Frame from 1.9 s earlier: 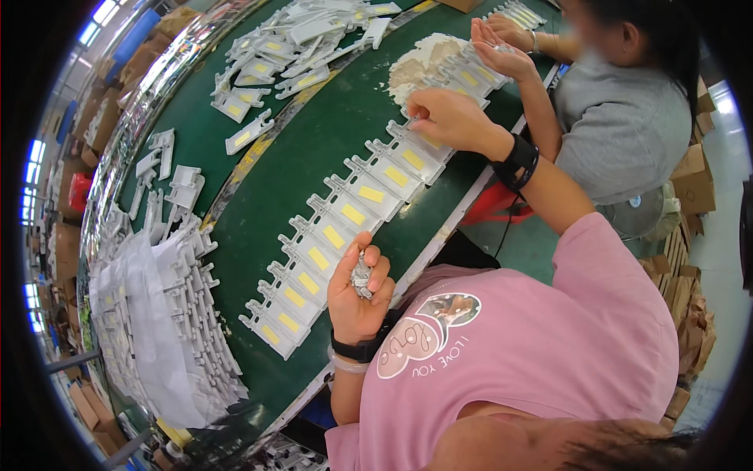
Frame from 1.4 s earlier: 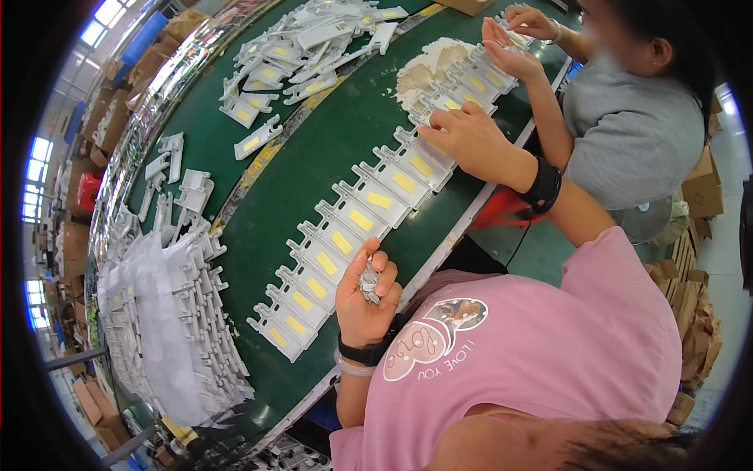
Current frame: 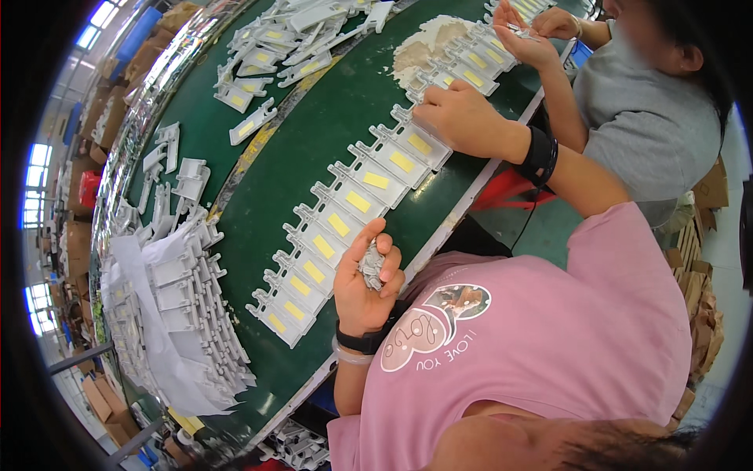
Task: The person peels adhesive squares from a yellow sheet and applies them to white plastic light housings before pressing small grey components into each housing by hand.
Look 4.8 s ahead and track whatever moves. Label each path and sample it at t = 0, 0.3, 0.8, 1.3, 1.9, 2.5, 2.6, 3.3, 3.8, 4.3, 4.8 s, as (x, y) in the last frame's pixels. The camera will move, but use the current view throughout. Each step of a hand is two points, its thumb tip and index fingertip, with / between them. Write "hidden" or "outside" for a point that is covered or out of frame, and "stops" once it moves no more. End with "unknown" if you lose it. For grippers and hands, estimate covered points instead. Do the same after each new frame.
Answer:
handful of small grey components: (372, 266) (374, 266) (365, 269) (367, 271) (369, 271) (373, 280) (372, 279) (382, 275) (387, 275) (392, 280) (403, 275)
left hand: (359, 241)/(377, 221) (365, 242)/(379, 224) (351, 242)/(369, 225) (349, 241)/(373, 229) (361, 247)/(376, 230) (362, 245)/(377, 233) (361, 244)/(376, 232) (368, 238)/(384, 247) (369, 233)/(392, 248) (381, 244)/(400, 256) (390, 240)/(412, 262)
right hand: (437, 124)/(422, 114) (436, 120)/(423, 105) (470, 94)/(461, 45) (469, 93)/(467, 57) (486, 58)/(484, 27) (490, 61)/(482, 35) (491, 61)/(482, 36) (393, 252)/(387, 241) (398, 246)/(390, 237) (411, 257)/(403, 241) (410, 235)/(402, 233)

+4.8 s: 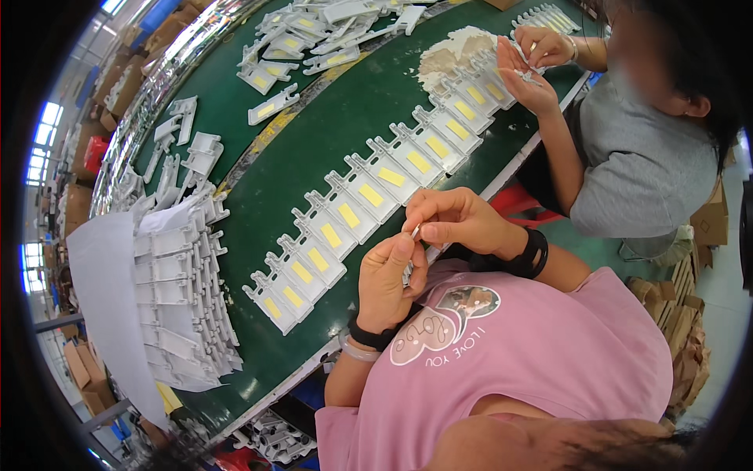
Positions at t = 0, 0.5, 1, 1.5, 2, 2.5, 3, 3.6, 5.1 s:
small grey component: (415, 231) (418, 131) hidden hidden hidden hidden hidden hidden hidden
left hand: (399, 236)/(417, 260) (391, 236)/(415, 219) (391, 240)/(407, 230) (387, 237)/(408, 223) (397, 241)/(408, 226) (401, 242)/(413, 233) (398, 240)/(413, 240) (386, 238)/(413, 227) (390, 243)/(407, 237)
right hand: (420, 233)/(412, 230) (428, 133)/(429, 127) (424, 135)/(427, 131) (439, 150)/(440, 147) (416, 216)/(411, 208) (421, 254)/(410, 248) (419, 253)/(416, 245) (421, 168)/(422, 162) (419, 173)/(409, 170)

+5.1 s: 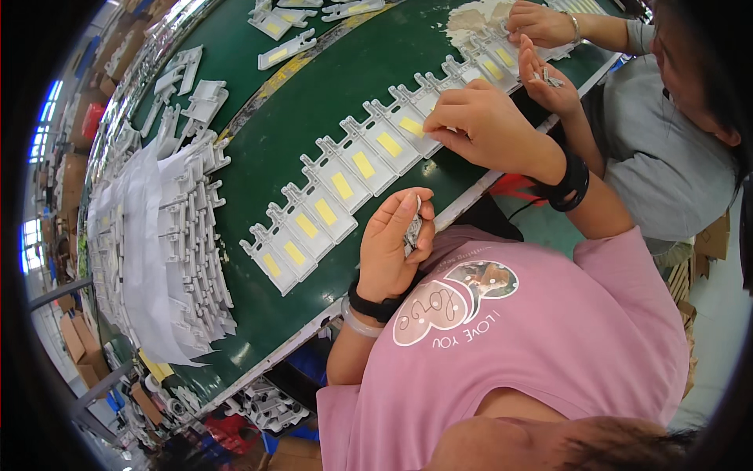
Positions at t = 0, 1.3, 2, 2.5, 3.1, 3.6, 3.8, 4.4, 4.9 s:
left hand: (409, 198)/(427, 193) (415, 204)/(424, 196) (415, 203)/(426, 200) (415, 204)/(426, 200) (412, 205)/(423, 202) stops
right hand: (444, 126)/(434, 123) (455, 124)/(443, 119) (461, 120)/(433, 98) (458, 120)/(434, 97) (450, 107)/(441, 102) (445, 112)/(426, 105) (452, 108)/(429, 104) (437, 212)/(426, 205) (432, 195)/(433, 190)

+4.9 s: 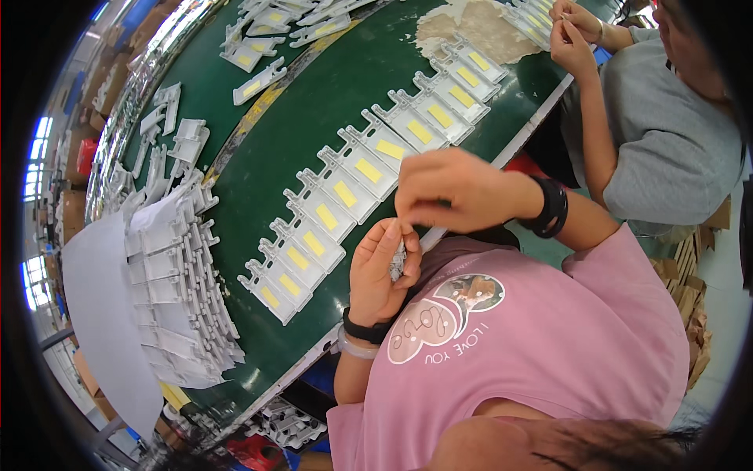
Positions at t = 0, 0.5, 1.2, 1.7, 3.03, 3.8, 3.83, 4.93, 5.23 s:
left hand: (390, 227)/(406, 229) (359, 218)/(403, 214) (372, 219)/(404, 221) (388, 222)/(407, 219) (387, 225)/(411, 219) (397, 231)/(412, 210) (400, 231)/(414, 210) (386, 219)/(412, 213) (393, 222)/(411, 224)
right hand: (412, 220)/(412, 214) (405, 234)/(400, 226) (407, 245)/(409, 239) (411, 223)/(412, 216) (409, 140)/(388, 128) (401, 133)/(380, 130) (400, 131)/(380, 130) (416, 228)/(411, 218) (423, 230)/(425, 225)

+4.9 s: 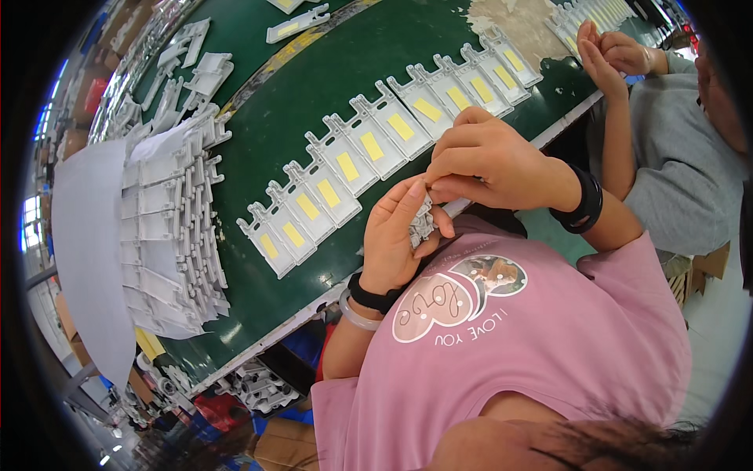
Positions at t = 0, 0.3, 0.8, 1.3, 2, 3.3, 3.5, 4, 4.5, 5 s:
handful of small grey components: (421, 221) (420, 224) (418, 230) (413, 233) (409, 228) (399, 247) (394, 246) (394, 250) stops
left hand: (411, 180)/(438, 180) (418, 185)/(435, 191) (410, 198)/(435, 186) (411, 201)/(433, 189) (411, 203)/(428, 184) (396, 216)/(421, 196) (389, 213)/(416, 196) (401, 222)/(418, 202) (400, 225)/(419, 203) unknown
right hand: (442, 195)/(440, 183) (450, 198)/(452, 193) (393, 105)/(395, 101) (402, 102)/(398, 100) (416, 121)/(406, 117) (370, 118)/(375, 112) (368, 118)/(371, 112) (389, 145)/(391, 140) (382, 128)/(381, 128) (380, 123)/(377, 121)

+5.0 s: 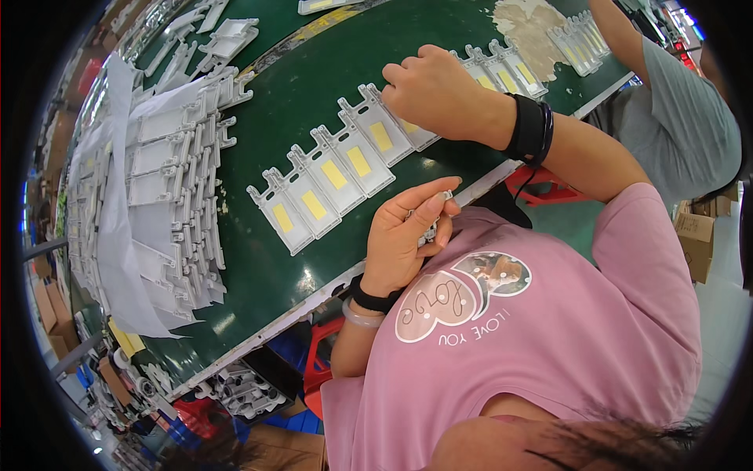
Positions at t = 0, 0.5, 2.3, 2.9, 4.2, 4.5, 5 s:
handful of small grey components: (427, 227) (426, 229) (426, 229) (425, 224) (409, 228) stops
right hand: (409, 101)/(408, 99) (406, 97)/(404, 95) (408, 97)/(410, 96) (421, 109)/(412, 101) (413, 121)/(402, 105) (409, 121)/(405, 110) (407, 129)/(409, 124)

